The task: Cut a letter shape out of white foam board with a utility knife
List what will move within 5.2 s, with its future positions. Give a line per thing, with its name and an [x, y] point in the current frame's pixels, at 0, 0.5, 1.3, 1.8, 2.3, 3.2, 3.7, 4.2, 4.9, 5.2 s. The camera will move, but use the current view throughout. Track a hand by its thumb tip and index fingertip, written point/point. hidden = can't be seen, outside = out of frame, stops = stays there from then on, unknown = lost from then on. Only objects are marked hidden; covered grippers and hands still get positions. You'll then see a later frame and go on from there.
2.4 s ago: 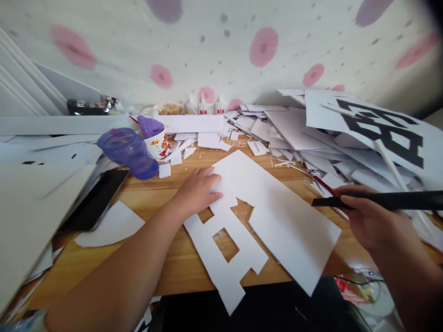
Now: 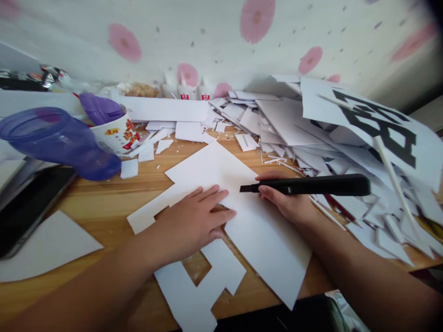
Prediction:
white foam board with cut-outs: [225, 229] [227, 221] [231, 232] [242, 274] [309, 187] [208, 221] [212, 227] stops
black utility knife: [308, 186] [340, 167] [326, 169] [376, 228] outside [442, 273] [320, 186] [294, 197] [286, 204] [284, 211]
left hand: [221, 231]/[234, 216] [220, 229]/[231, 217] [196, 199]/[189, 172] [198, 176]/[206, 165] [158, 224]/[105, 144] [196, 155]/[196, 143] [207, 237]/[222, 208] stops
right hand: [259, 189]/[258, 179] [295, 159]/[296, 159] [286, 171]/[285, 173] [329, 217]/[317, 208] outside/[441, 204] [370, 233]/[369, 220] [255, 193]/[257, 181] [245, 201]/[245, 189] [241, 203]/[240, 196] [239, 206]/[240, 199]

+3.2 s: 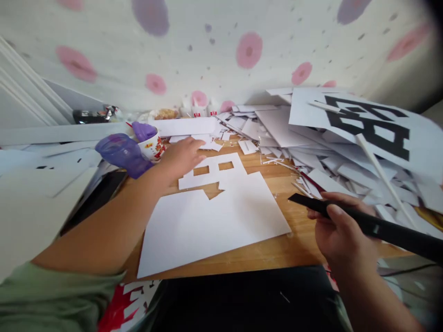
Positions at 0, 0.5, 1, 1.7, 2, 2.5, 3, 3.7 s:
black utility knife: [370, 226] [292, 174] [276, 184] [270, 189] [268, 194] [268, 192] [268, 200] [269, 215]
left hand: [206, 158]/[206, 149] [215, 219]/[226, 198] [215, 220]/[228, 198] [216, 218]/[226, 198] [216, 218]/[226, 197] [217, 218]/[227, 197] [217, 217]/[226, 198] [221, 218]/[226, 197]
right hand: [327, 205]/[328, 196] [248, 183]/[250, 174] [243, 191]/[242, 181] [239, 192]/[239, 187] [237, 194]/[238, 189] [236, 194]/[237, 187] [237, 198]/[236, 190] [235, 201]/[237, 200]

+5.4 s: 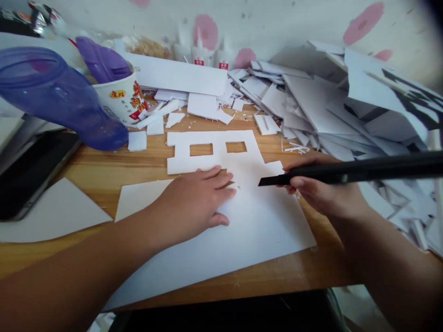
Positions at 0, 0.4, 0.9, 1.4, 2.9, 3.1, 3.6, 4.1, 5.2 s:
black utility knife: [353, 172] [306, 150] [304, 150] [309, 155] [342, 185] [343, 185] [371, 175] [350, 226] [345, 288]
right hand: [282, 181]/[280, 173] [260, 181]/[255, 172] [258, 184]/[253, 174] [259, 182]/[255, 176] [269, 191]/[264, 185] [269, 190]/[265, 186] [282, 179]/[282, 168] [266, 195]/[275, 188] [263, 221]/[271, 216]

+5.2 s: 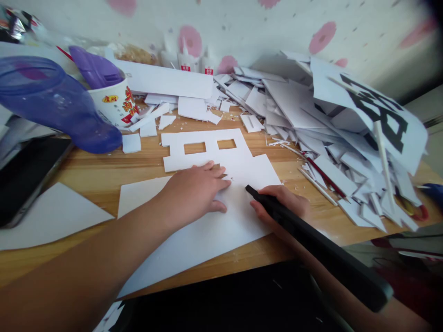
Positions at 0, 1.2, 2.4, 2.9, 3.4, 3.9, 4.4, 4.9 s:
white foam board with cut-outs: [219, 198] [219, 198] [213, 202] [232, 211] [242, 212] [231, 211] [229, 206] [229, 206]
black utility knife: [318, 243] [327, 262] [376, 198] [360, 166] [288, 116] [295, 160] [297, 165] [296, 177]
left hand: [223, 208]/[227, 186] [222, 207]/[228, 184] [211, 189]/[214, 191] [229, 201]/[236, 193] [230, 205]/[234, 201] [227, 173]/[234, 165] [227, 174]/[234, 163] [229, 172]/[235, 160]
right hand: [254, 204]/[260, 198] [261, 218]/[266, 210] [321, 187]/[317, 188] [308, 159]/[311, 159] [253, 122]/[258, 122] [253, 157]/[256, 152] [250, 160]/[252, 155] [250, 168]/[252, 163]

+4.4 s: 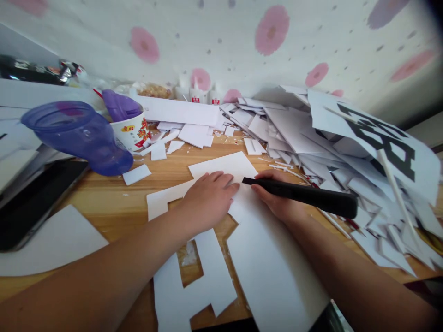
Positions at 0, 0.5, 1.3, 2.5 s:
black utility knife: [302, 194] [302, 206] [331, 242] [407, 330]
right hand: [253, 185]/[256, 180] [254, 194]/[256, 188] [269, 218]/[272, 211] [298, 262]/[301, 254]

